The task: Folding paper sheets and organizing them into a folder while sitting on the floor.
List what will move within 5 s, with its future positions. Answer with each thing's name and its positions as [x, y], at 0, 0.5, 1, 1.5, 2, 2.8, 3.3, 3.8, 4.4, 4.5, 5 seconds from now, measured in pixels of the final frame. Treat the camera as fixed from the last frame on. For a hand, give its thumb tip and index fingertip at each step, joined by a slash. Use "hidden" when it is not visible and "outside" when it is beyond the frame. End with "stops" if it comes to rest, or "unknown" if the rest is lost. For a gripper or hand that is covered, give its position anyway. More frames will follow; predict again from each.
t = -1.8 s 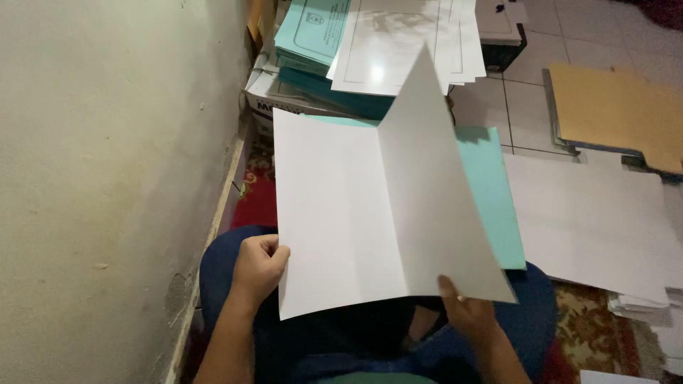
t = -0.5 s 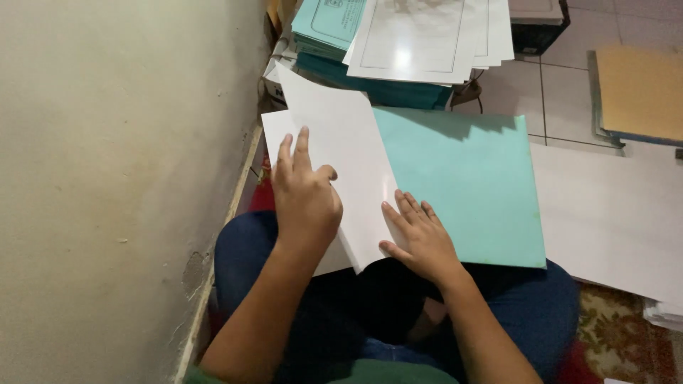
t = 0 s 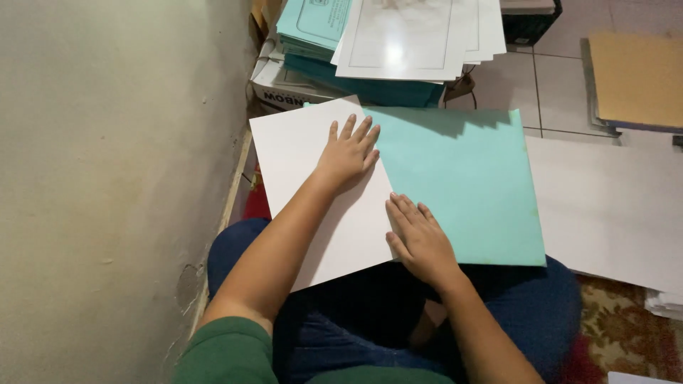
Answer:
white printed folder sheet: [323, 192] [321, 192] [330, 187] [329, 187] [334, 187] [327, 207] stops
left hand: [379, 152]/[377, 129] [377, 173]/[367, 146] [363, 164]/[364, 140] [362, 163]/[362, 139] [322, 128]/[298, 108] [357, 132]/[342, 109] [351, 169]/[340, 144] stops
right hand: [387, 234]/[386, 204] [386, 233]/[385, 204] [368, 187]/[372, 159] [372, 192]/[375, 163] [375, 193]/[375, 164] [379, 221]/[379, 185] [361, 183]/[359, 155] [356, 176]/[351, 150] [340, 146]/[336, 122] [342, 151]/[336, 127] [360, 183]/[355, 156]

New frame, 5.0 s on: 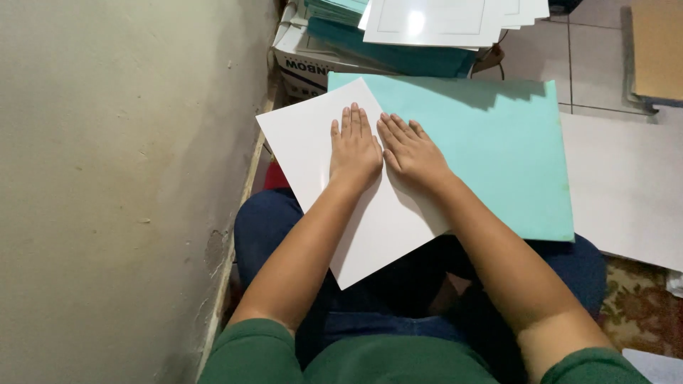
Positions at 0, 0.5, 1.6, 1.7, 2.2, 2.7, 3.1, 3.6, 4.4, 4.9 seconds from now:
left hand: [373, 139]/[362, 112] [372, 141]/[362, 115] [376, 140]/[367, 115] [375, 139]/[365, 114] [372, 141]/[362, 113] [373, 135]/[364, 108] [374, 139]/[362, 112] [379, 140]/[365, 113] [380, 115]/[366, 90] [372, 139]/[362, 112]
right hand: [384, 152]/[379, 124] [379, 146]/[375, 119] [415, 203]/[417, 172] [414, 201]/[416, 170] [366, 116]/[353, 90] [397, 171]/[390, 143] [368, 119]/[361, 94] [402, 188]/[395, 157] [415, 206]/[412, 174] [370, 122]/[361, 94]

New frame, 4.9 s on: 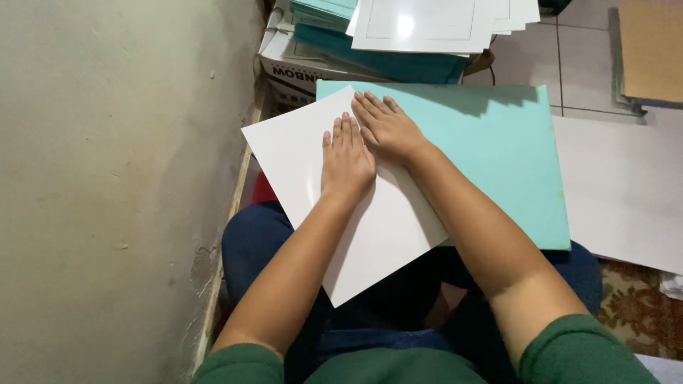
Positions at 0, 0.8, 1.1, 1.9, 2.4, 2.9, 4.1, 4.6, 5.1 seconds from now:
white printed folder sheet: [345, 188] [341, 187] [338, 191] [343, 187] [341, 192] [278, 233] [442, 28] outside [444, 13]
left hand: [364, 150]/[353, 122] [405, 177]/[391, 144] [367, 99]/[351, 75] [387, 184]/[373, 152] [287, 133]/[285, 114] [242, 115]/[242, 123] [368, 136]/[377, 126] [372, 141]/[385, 133] [377, 145]/[391, 135]
right hand: [361, 131]/[352, 102] [413, 221]/[408, 189] [416, 223]/[413, 188] [379, 156]/[379, 129] [424, 244]/[432, 209] [447, 236]/[416, 242] [444, 118]/[446, 112] [427, 54]/[431, 56] [438, 58]/[436, 77]

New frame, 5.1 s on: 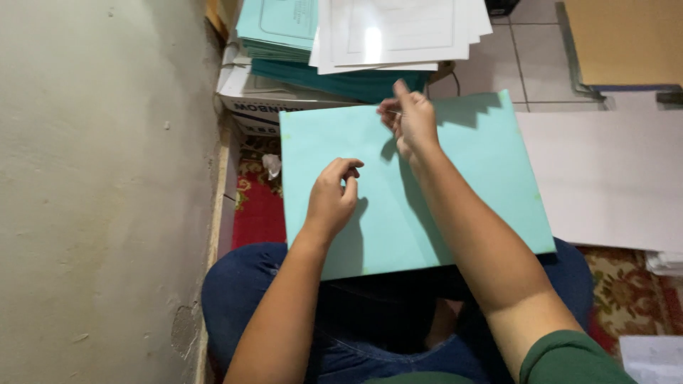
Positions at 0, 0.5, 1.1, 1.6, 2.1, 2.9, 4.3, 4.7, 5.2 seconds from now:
white folder sheet: [610, 178] [610, 178] [610, 178] [635, 180] [629, 182] [540, 162] [340, 194] [327, 199] [321, 214]
left hand: [349, 178]/[363, 166] [451, 219]/[467, 211] [471, 225]/[479, 219] [469, 224]/[478, 219] [469, 224]/[477, 219] [391, 170]/[419, 162] [277, 191]/[282, 173] [270, 192]/[263, 183] [371, 182]/[362, 158]
right hand: [398, 82]/[399, 99] [502, 256]/[502, 262] [528, 197]/[528, 192] [542, 242]/[541, 216] [541, 223]/[546, 210] [496, 319]/[485, 287] [394, 223]/[398, 194] [374, 234]/[374, 199] [371, 255]/[369, 211]

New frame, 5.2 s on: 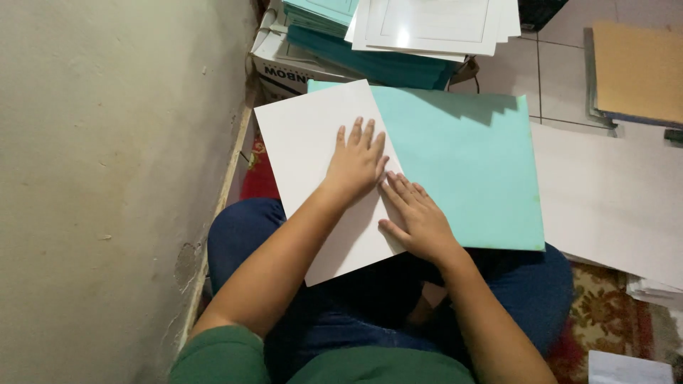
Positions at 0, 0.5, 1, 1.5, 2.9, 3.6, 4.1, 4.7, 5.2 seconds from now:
left hand: [388, 157]/[383, 134] [380, 154]/[376, 127] [369, 149]/[370, 123] [371, 148]/[366, 122] [357, 147]/[353, 120] [361, 145]/[353, 120] [384, 144]/[380, 118] [375, 127]/[366, 104] [368, 142]/[360, 117]
right hand: [377, 223]/[381, 184] [393, 218]/[400, 186] [384, 178]/[386, 149] [385, 174]/[385, 145] [377, 165]/[378, 137] [362, 132]/[366, 106] [384, 188]/[387, 157] [389, 204]/[393, 173] [374, 152]/[377, 125]

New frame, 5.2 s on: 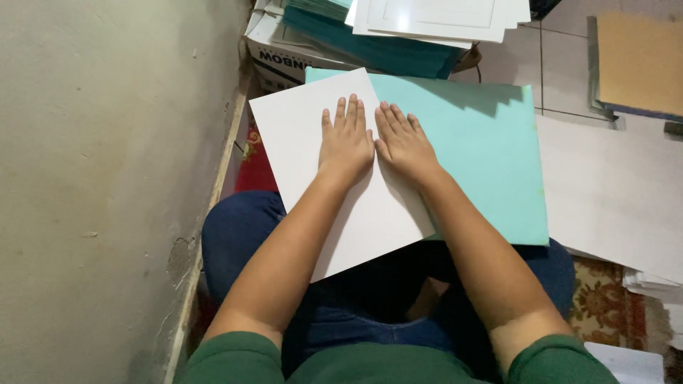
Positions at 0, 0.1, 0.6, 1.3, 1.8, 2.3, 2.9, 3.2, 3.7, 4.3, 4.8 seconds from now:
left hand: [369, 131]/[361, 104] [367, 132]/[360, 105] [371, 133]/[363, 105] [377, 128]/[369, 101] [374, 163]/[367, 133] [377, 162]/[369, 131] [388, 96]/[381, 72] [382, 133]/[375, 107] [365, 133]/[358, 107] [370, 135]/[361, 106] [391, 112]/[379, 86]
right hand: [375, 141]/[377, 112] [367, 117]/[368, 91] [393, 194]/[394, 161] [398, 216]/[404, 182] [364, 118]/[367, 92] [380, 159]/[381, 129] [396, 215]/[397, 182] [396, 217]/[399, 183] [368, 131]/[369, 103] [385, 173]/[392, 144] [395, 196]/[402, 165]

